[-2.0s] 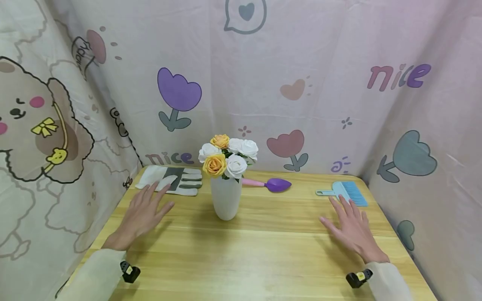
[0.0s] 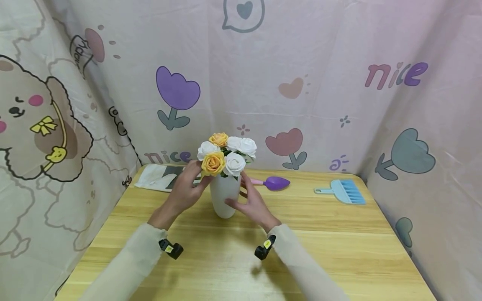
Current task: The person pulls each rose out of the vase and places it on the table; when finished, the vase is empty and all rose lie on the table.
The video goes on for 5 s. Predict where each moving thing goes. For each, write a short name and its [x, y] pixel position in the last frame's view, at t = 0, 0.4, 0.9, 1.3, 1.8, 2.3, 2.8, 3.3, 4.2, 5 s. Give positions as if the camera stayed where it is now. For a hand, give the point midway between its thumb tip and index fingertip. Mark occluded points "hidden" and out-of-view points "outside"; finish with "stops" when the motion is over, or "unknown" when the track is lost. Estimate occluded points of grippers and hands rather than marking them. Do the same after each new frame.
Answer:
white rose: [207, 150] [206, 146] [200, 132] [192, 125] [189, 118] [181, 114] [147, 90] [67, 86] [122, 179] [135, 197]
left hand: [206, 171] [203, 161] [206, 152] [198, 144] [200, 140] [190, 133] [164, 111] [105, 112] [118, 199] [125, 215]

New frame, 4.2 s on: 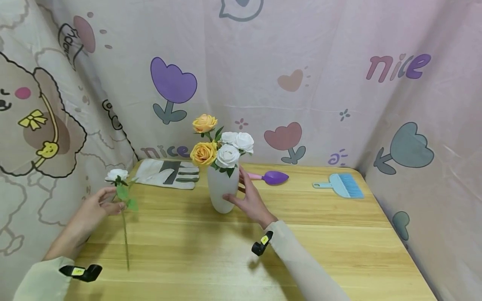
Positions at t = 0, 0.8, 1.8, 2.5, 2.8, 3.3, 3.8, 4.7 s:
white rose: [117, 176] [131, 193] hidden [127, 193] stops
pale yellow rose: [204, 124] [204, 124] [204, 124] [204, 124] [207, 124] [208, 127] [185, 101] [91, 84]
left hand: [114, 195] [122, 211] [143, 173] [198, 145] [205, 147] [206, 147] [196, 125] [117, 106]

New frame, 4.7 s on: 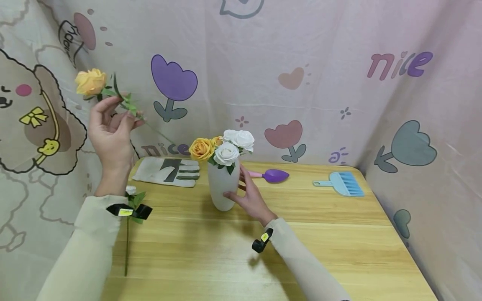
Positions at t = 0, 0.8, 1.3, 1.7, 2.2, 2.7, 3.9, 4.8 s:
pale yellow rose: [91, 82] [134, 163] [162, 190] [162, 193] stops
yellow rose: [201, 149] [201, 149] [201, 149] [201, 149] [201, 149] [201, 149] [168, 107] [77, 87]
left hand: [117, 104] [136, 183] [156, 207] [156, 211] [159, 185] [194, 166] [185, 126] [112, 111]

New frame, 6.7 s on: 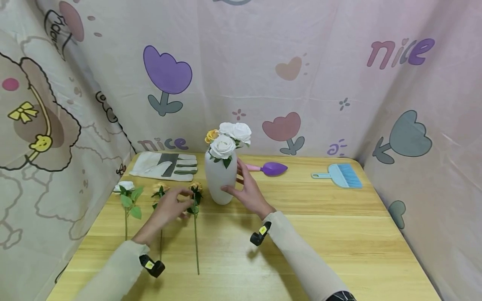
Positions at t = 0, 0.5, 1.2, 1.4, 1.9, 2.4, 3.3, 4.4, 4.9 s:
yellow rose: [196, 187] hidden hidden hidden hidden hidden hidden [194, 199] [194, 199]
white rose: [241, 132] [241, 132] [241, 132] [241, 132] [239, 132] [236, 130] [266, 89] [274, 142] [260, 174]
left hand: [187, 198] [197, 169] [207, 164] stops
right hand: [223, 172] [223, 171] [226, 169] [232, 159] [231, 147] [225, 143] [249, 107] [271, 160] [254, 192]

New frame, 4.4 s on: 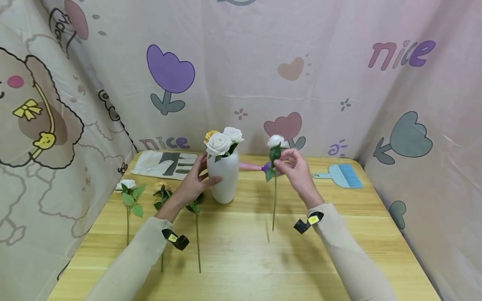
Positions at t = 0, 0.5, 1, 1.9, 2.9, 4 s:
white rose: [276, 141] [261, 174] [256, 182] stops
white rose: [233, 135] [233, 135] [233, 135] [233, 135] [231, 127] [307, 80]
right hand: [273, 160] [255, 192] [247, 199] [239, 158] [227, 144] [285, 98]

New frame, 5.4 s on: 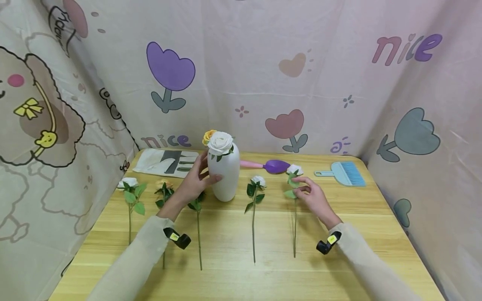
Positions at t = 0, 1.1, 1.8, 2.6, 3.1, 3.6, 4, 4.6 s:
white rose: [294, 170] [286, 182] stops
white rose: [221, 143] [221, 143] [221, 143] [230, 125] [265, 96] [341, 75] [345, 110] [321, 165]
right hand: [290, 186] [284, 174] [222, 163] [224, 142] [249, 114] [314, 91] [331, 125] [317, 177]

